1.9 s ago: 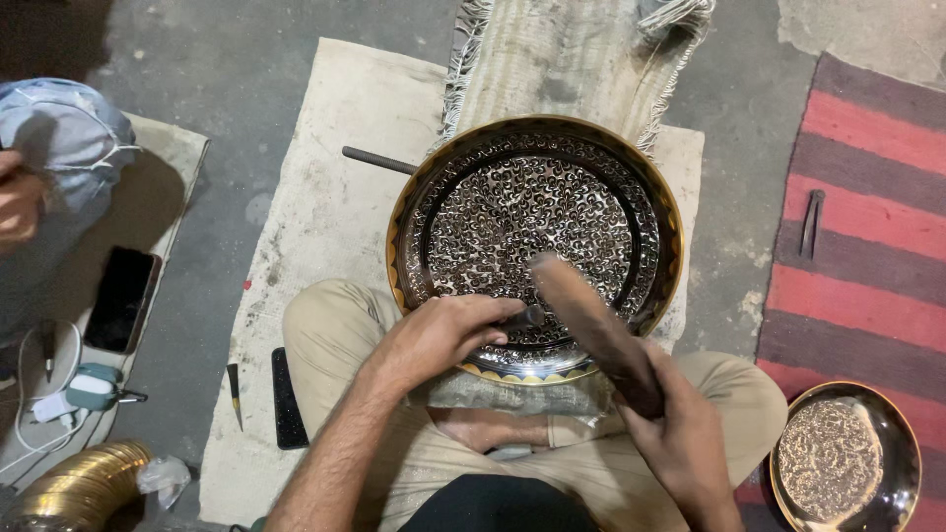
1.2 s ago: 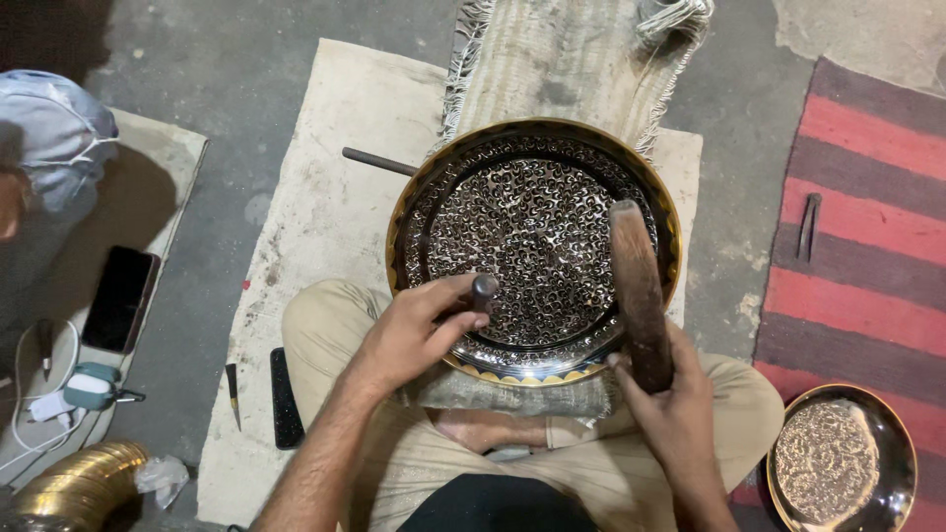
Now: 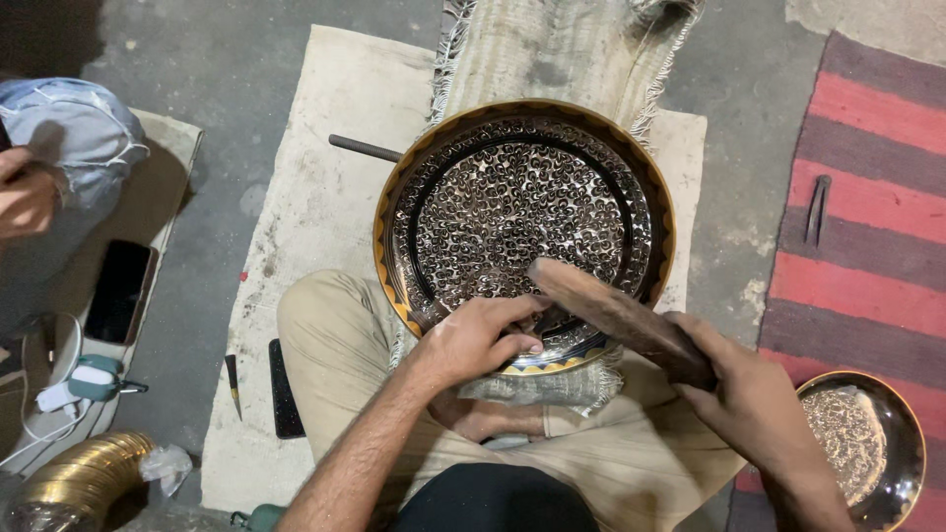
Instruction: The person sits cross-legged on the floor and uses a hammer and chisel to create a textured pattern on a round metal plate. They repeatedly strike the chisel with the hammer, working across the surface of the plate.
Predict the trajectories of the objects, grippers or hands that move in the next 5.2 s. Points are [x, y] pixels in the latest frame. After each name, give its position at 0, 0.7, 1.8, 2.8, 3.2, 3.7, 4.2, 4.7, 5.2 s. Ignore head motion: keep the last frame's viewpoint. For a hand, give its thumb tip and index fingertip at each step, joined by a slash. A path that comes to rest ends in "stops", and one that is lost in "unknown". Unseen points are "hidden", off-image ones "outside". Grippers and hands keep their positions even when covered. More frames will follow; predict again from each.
wooden stick mallet: [621, 321] [681, 289] [689, 317] [628, 362] [658, 360] [650, 308] [667, 284] [632, 306] [616, 333]
metal chisel: [535, 313] [554, 316] [554, 320] [549, 330] [556, 331] [503, 298] [535, 317] stops
left hand: [540, 347]/[549, 302] [544, 345]/[556, 302] [534, 349]/[552, 306] [534, 352]/[558, 315] [533, 355]/[557, 320] [503, 329]/[510, 285] [530, 353]/[541, 308] stops
right hand: [669, 385]/[671, 318] [661, 365]/[688, 315] [665, 387]/[689, 348] [650, 423]/[685, 367] [649, 420]/[683, 371] [613, 371]/[641, 337] [636, 379]/[668, 319] [655, 377]/[666, 327] [667, 383]/[668, 350]

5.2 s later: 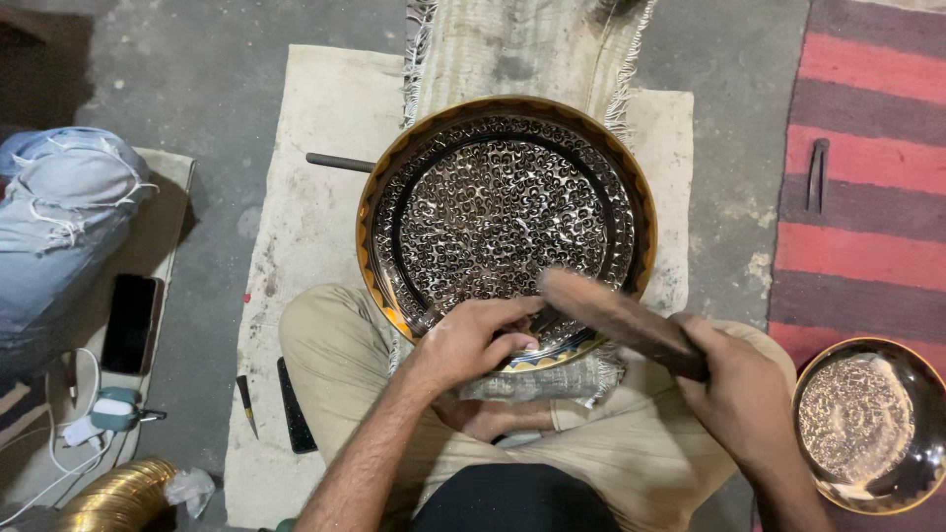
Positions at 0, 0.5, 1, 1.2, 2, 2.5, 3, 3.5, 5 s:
wooden stick mallet: [622, 321] [680, 309] [634, 327] [631, 328] [659, 342] [635, 323] [667, 312] [652, 334] [667, 302]
right hand: [678, 367]/[676, 333] [658, 373]/[674, 336] [667, 380]/[681, 337] [668, 384]/[680, 342] [669, 404]/[704, 359] [656, 388]/[677, 331] [650, 381]/[669, 332] [653, 392]/[674, 338] [635, 372]/[646, 344]

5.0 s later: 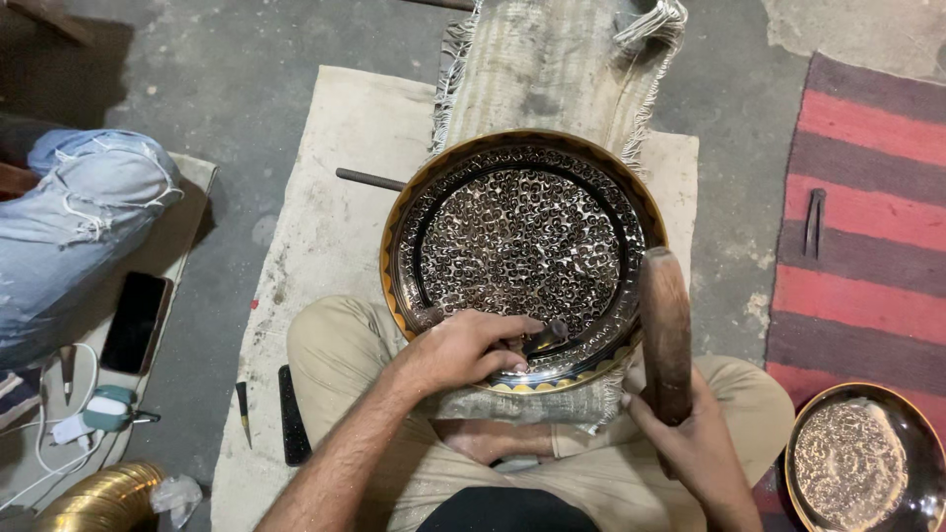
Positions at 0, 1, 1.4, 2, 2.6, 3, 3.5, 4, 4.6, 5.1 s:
wooden stick mallet: [667, 335] [651, 365] [619, 376] [636, 383] [628, 354] [636, 370] [668, 377] [616, 385] [621, 397] [606, 407]
metal chisel: [544, 337] [546, 341] [545, 343] [536, 337] [542, 335] [544, 337] [546, 343] [542, 347] [543, 351] [537, 355]
left hand: [527, 366]/[544, 325] [523, 367]/[542, 331] [522, 366]/[544, 331] [514, 370]/[535, 331] [517, 363]/[535, 328] [517, 366]/[538, 332] [516, 366]/[541, 333] [514, 368]/[542, 337] [506, 371]/[536, 343] [508, 372]/[539, 347]
right hand: [632, 403]/[645, 376] [640, 428]/[654, 393] [643, 427]/[658, 392] [624, 453]/[660, 392] [623, 425]/[641, 370] [628, 436]/[650, 380] [626, 429]/[651, 398] [625, 446]/[649, 392] [617, 451]/[651, 397] [610, 458]/[638, 403]

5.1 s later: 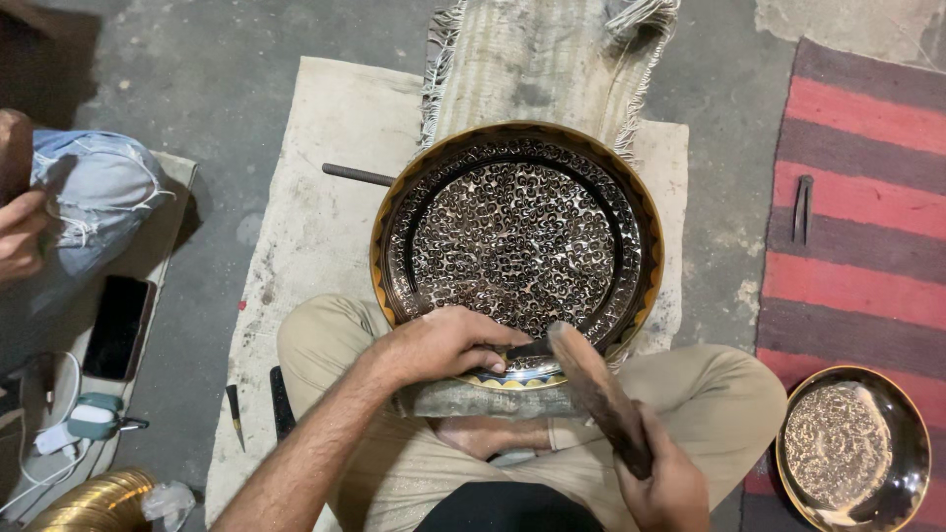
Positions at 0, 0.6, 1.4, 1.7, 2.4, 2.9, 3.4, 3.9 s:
wooden stick mallet: [602, 398] [613, 399] [629, 337] [651, 323] [593, 353] [650, 354] [596, 369] [677, 375]
metal chisel: [532, 349] [535, 349] [523, 325] [526, 327] [517, 333] [525, 334] stops
left hand: [503, 367]/[534, 341] [501, 367]/[532, 341] [499, 358]/[519, 320] [496, 359]/[517, 320] [499, 358]/[520, 322] [497, 360]/[520, 327] stops
right hand: [606, 447]/[632, 393] [603, 443]/[641, 396] [611, 419]/[647, 354] [616, 403]/[644, 344] [616, 425]/[633, 361] [611, 422]/[647, 364] [604, 441]/[630, 377] [613, 424]/[665, 374]

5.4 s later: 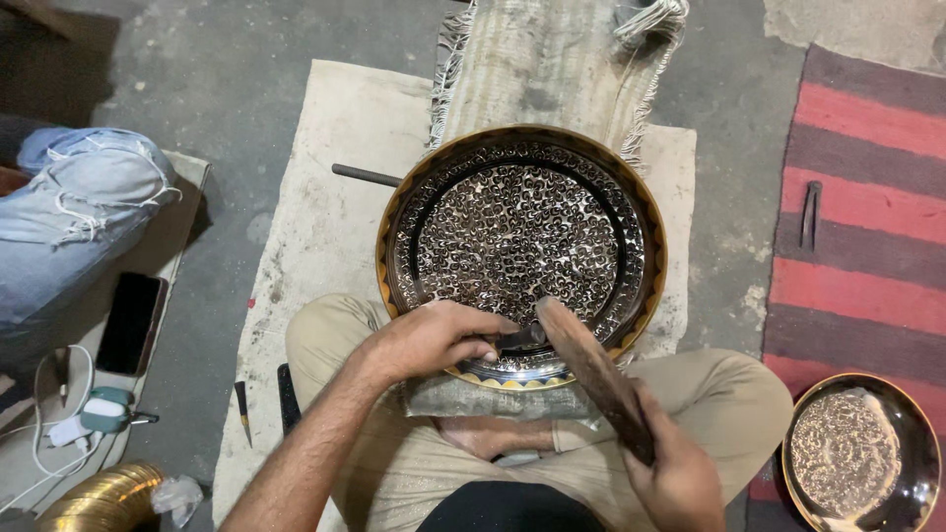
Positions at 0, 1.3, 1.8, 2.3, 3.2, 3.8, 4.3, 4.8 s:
wooden stick mallet: [597, 378] [646, 305] [667, 301] [631, 332] [571, 310] [592, 302] [629, 304] [608, 331]
metal chisel: [522, 337] [518, 319] [518, 317] [526, 324] [510, 324] [527, 316] stops
left hand: [497, 358]/[520, 328] [503, 348]/[514, 308] [504, 348]/[515, 309] [527, 351]/[538, 313] [530, 346]/[525, 325] [526, 348]/[530, 306] [520, 348]/[527, 307] [520, 346]/[526, 315]
right hand: [620, 448]/[640, 386] [612, 380]/[652, 312] [622, 382]/[657, 321] [635, 401]/[667, 347] [644, 369]/[629, 295] [647, 350]/[652, 296] [641, 377]/[658, 304] [671, 400]/[674, 333]

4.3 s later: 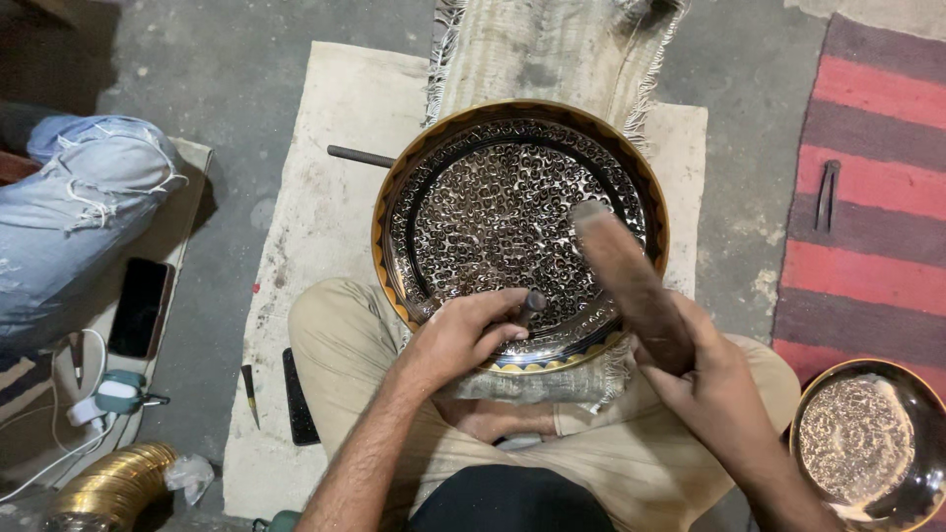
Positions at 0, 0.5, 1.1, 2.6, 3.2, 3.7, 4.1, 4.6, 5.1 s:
wooden stick mallet: [633, 288] [611, 315] [623, 277] [626, 310] [639, 348] [648, 306] [665, 290] [663, 294] [652, 327]
metal chisel: [528, 307] [526, 306] [525, 306] [528, 313] [531, 311] [537, 307] [541, 306] [544, 308] [546, 314]
left hand: [522, 332]/[530, 292] [522, 331]/[528, 299] [518, 335]/[526, 294] [517, 331]/[529, 297] [519, 337]/[536, 297] [523, 335]/[538, 295] [526, 333]/[543, 293] [528, 333]/[547, 296] [527, 332]/[549, 304]
right hand: [643, 361]/[662, 287] [674, 385]/[679, 317] [630, 359]/[654, 278] [635, 383]/[661, 314] [634, 416]/[671, 365] [635, 374]/[654, 336] [629, 354]/[656, 320] [643, 371]/[662, 333] [643, 388]/[664, 347]

